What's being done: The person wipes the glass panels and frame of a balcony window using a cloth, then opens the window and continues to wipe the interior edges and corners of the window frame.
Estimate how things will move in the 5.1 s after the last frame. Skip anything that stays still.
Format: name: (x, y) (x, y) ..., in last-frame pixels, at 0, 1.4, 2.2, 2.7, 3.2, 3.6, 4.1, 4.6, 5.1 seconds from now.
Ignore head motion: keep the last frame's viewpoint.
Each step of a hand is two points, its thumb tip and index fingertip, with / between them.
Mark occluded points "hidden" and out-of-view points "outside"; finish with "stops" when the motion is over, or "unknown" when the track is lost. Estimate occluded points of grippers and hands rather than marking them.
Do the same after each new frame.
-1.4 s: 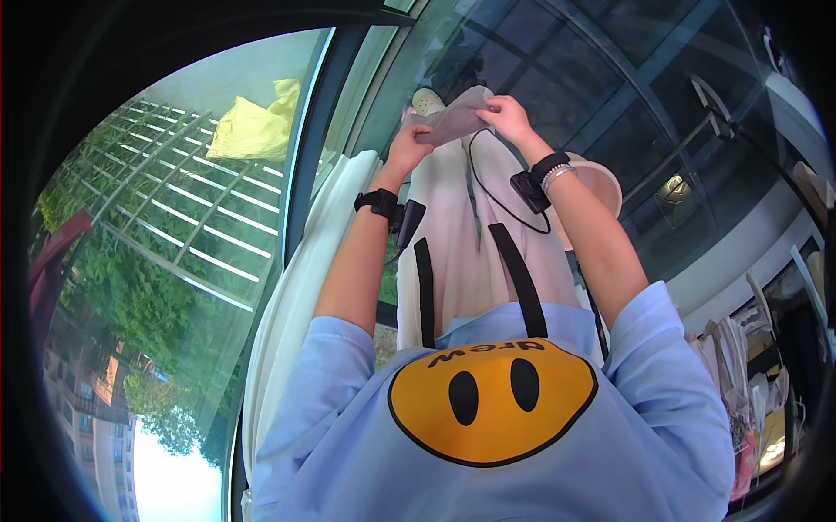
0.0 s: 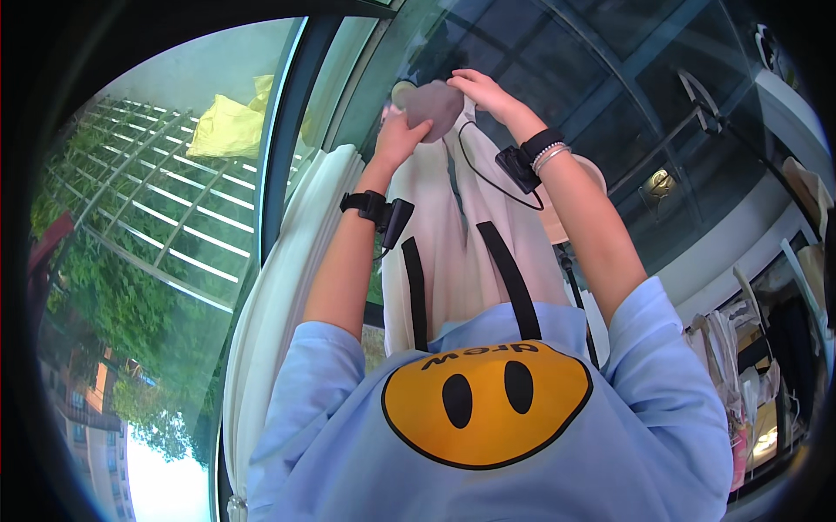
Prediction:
gray cleaning cloth: (435, 107) (433, 104) (333, 49) (343, 27) (331, 55) (303, 133) (336, 54) (299, 167) (323, 174)
left hand: (432, 122)/(417, 129) (409, 129)/(392, 100) (342, 66)/(311, 63) (328, 42)/(325, 15) (319, 67)/(318, 51) (300, 146)/(296, 130) (343, 65)/(335, 40) (302, 178)/(299, 162) (315, 186)/(306, 175)
right hand: (448, 81)/(452, 74) (441, 101)/(462, 111) (451, 32)/(442, 18) (493, 38)/(482, 33) (483, 38)/(473, 35) (541, 38)/(532, 34) (491, 53)/(482, 52) (459, 91)/(451, 91) (380, 168)/(371, 169)

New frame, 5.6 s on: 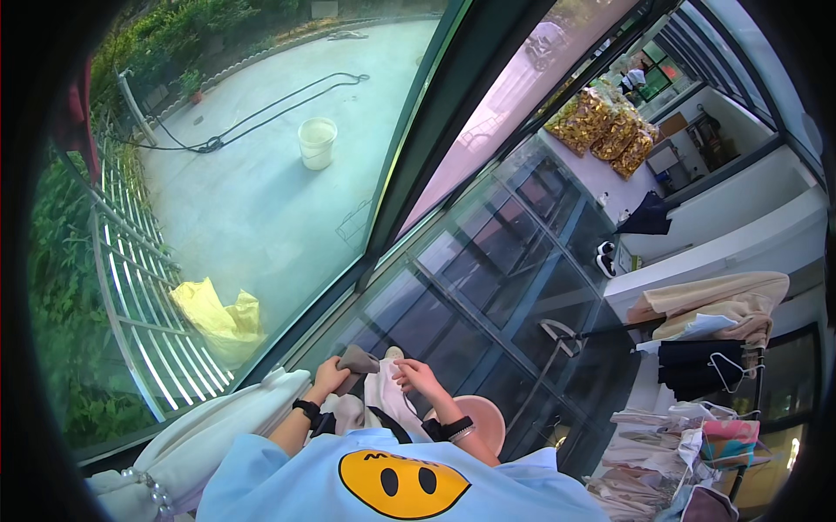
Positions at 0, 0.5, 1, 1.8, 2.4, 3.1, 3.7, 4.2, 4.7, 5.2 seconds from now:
gray cleaning cloth: (357, 361) (375, 347) (389, 360) (379, 360) (351, 353) (382, 371) (373, 393) (377, 361) (440, 221) (489, 19)
left hand: (348, 370)/(342, 361) (368, 351)/(364, 346) (378, 362)/(376, 356) (356, 349)/(363, 354) (359, 374)/(344, 360) (379, 389)/(354, 355) (367, 396)/(353, 350) (334, 377)/(323, 341) (320, 380)/(314, 355) (304, 381)/(302, 360)
right hand: (400, 365)/(393, 363) (382, 356)/(392, 339) (397, 359)/(403, 338) (381, 349)/(386, 319) (365, 375)/(372, 333) (403, 359)/(406, 344) (365, 403)/(368, 354) (387, 350)/(378, 343) (450, 218)/(449, 202) (475, 5)/outside

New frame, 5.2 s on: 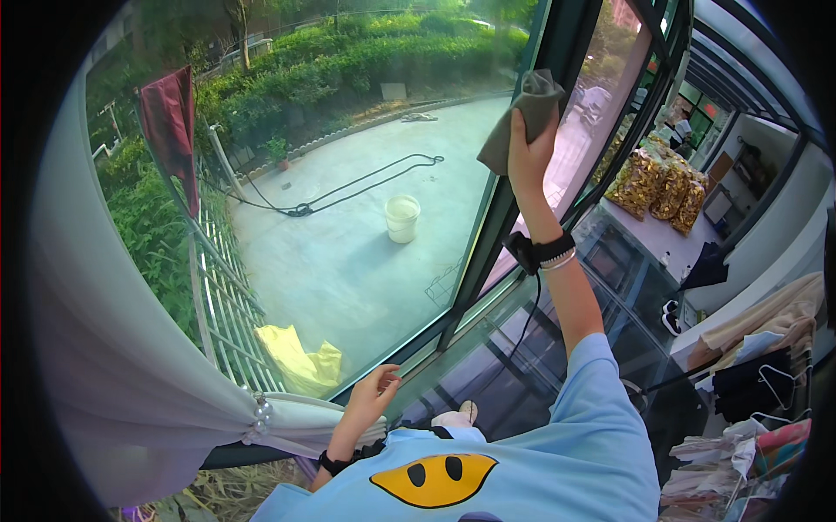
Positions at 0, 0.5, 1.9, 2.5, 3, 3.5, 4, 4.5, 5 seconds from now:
gray cleaning cloth: (522, 120) (428, 160) (476, 132) (471, 117) (564, 13) (563, 25) (448, 95) (398, 181) (520, 6)
left hand: (396, 384)/(396, 369) (385, 381)/(386, 370) (314, 337)/(317, 329) (309, 335)/(311, 325) (308, 333)/(311, 326) (307, 338)/(309, 330) (306, 334)/(307, 326) (309, 330)/(312, 321) (319, 333)/(322, 325)
right hand: (513, 113)/(547, 98) (394, 196)/(404, 158) (448, 157)/(458, 126) (443, 147)/(448, 113) outside outside (416, 129)/(416, 85) (394, 219)/(365, 204) outside

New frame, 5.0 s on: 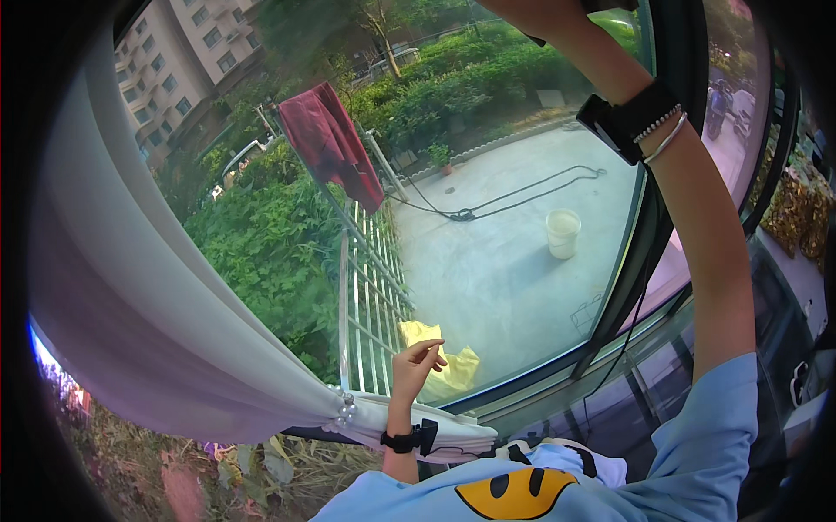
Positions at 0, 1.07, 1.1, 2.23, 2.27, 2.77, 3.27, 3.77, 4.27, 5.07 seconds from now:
gray cleaning cloth: (594, 5) (377, 80) (381, 61) (326, 99) (319, 102) (367, 317) (401, 254) (565, 64) (516, 292) (585, 200)
left hand: (436, 348)/(442, 341) (385, 375)/(365, 359) (385, 374)/(362, 359) (363, 387)/(325, 387) (362, 388)/(325, 389) (361, 391)/(325, 389) (365, 391)/(332, 382) (369, 378)/(334, 370) (376, 371)/(339, 366) (481, 337)/(491, 329)
right hand: outside (362, 140)/(319, 96) (350, 110)/(313, 60) (291, 149)/(267, 112) (282, 143)/(257, 103) (350, 332)/(328, 323) (384, 280)/(358, 262) (465, 51)/outside (501, 317)/(487, 299) (555, 224)/(562, 190)

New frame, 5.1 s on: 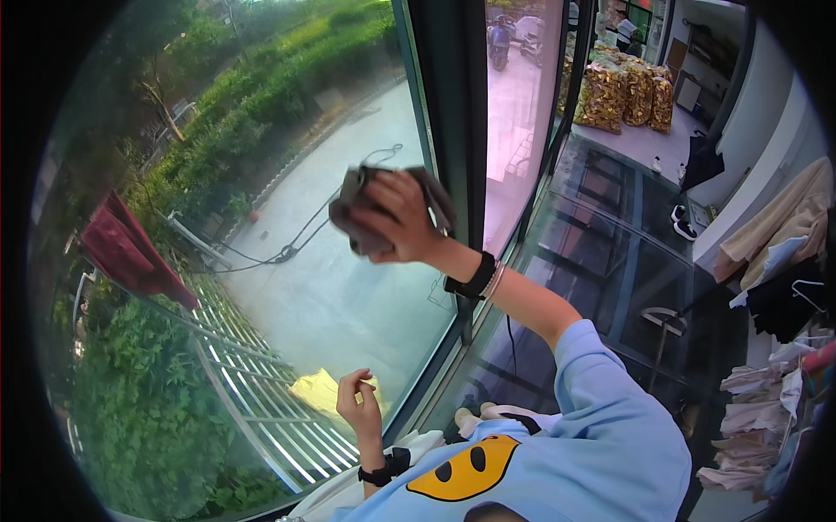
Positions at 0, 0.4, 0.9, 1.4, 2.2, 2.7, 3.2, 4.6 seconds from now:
gray cleaning cloth: (383, 209) (426, 198) (451, 152) (446, 37) (448, 38) (450, 38) (463, 182) (454, 232)
left hand: (361, 384)/(364, 373) (367, 380)/(375, 371) (368, 378)/(376, 373) (372, 373)/(378, 368) (375, 374)/(381, 369) (375, 373)/(382, 369) (374, 375)/(381, 372) (362, 383)/(369, 382)
right hand: (363, 248)/(353, 214) (401, 211)/(417, 174) (431, 172)/(454, 133) (420, 61)/(451, 6) unknown

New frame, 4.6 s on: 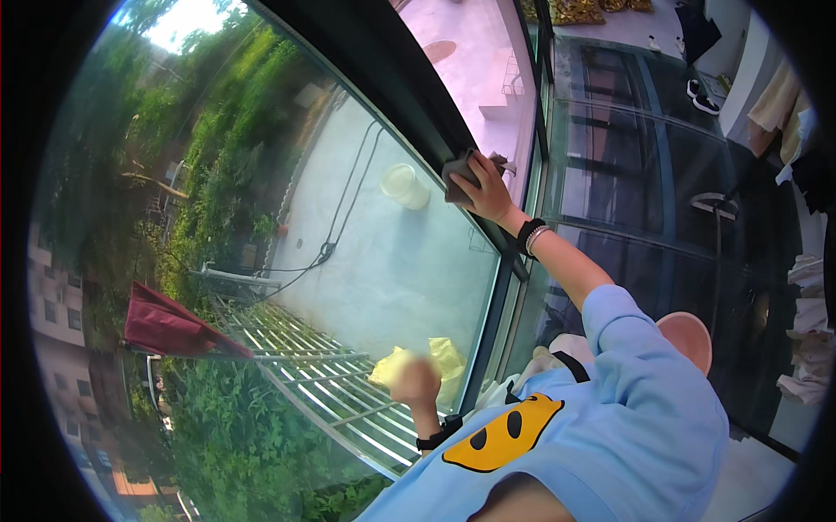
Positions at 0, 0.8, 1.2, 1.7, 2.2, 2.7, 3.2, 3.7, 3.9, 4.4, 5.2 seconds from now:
gray cleaning cloth: (466, 176) (438, 126) (455, 164) (497, 230) (512, 261) (512, 257) (520, 219) (518, 231) (518, 239) (519, 255) (532, 240)
left hand: (419, 361)/(426, 359) (409, 362)/(417, 358) (443, 350)/(453, 348) (486, 353)/(496, 351) (507, 379)/(516, 376) (517, 365)/(526, 362) (531, 348)/(540, 343) (540, 335)/(548, 329) (536, 332)/(544, 328) (518, 297)/(524, 297) (505, 280)/(513, 278)
right hand: (459, 198)/(451, 176) (399, 151)/(407, 104) (421, 186)/(436, 146) (473, 241)/(491, 216) (498, 268)/(519, 246) (507, 268)/(519, 247) (517, 233)/(519, 212) (516, 243)/(517, 223) (517, 254)/(515, 234) (519, 262)/(512, 249) (535, 247)/(525, 233)

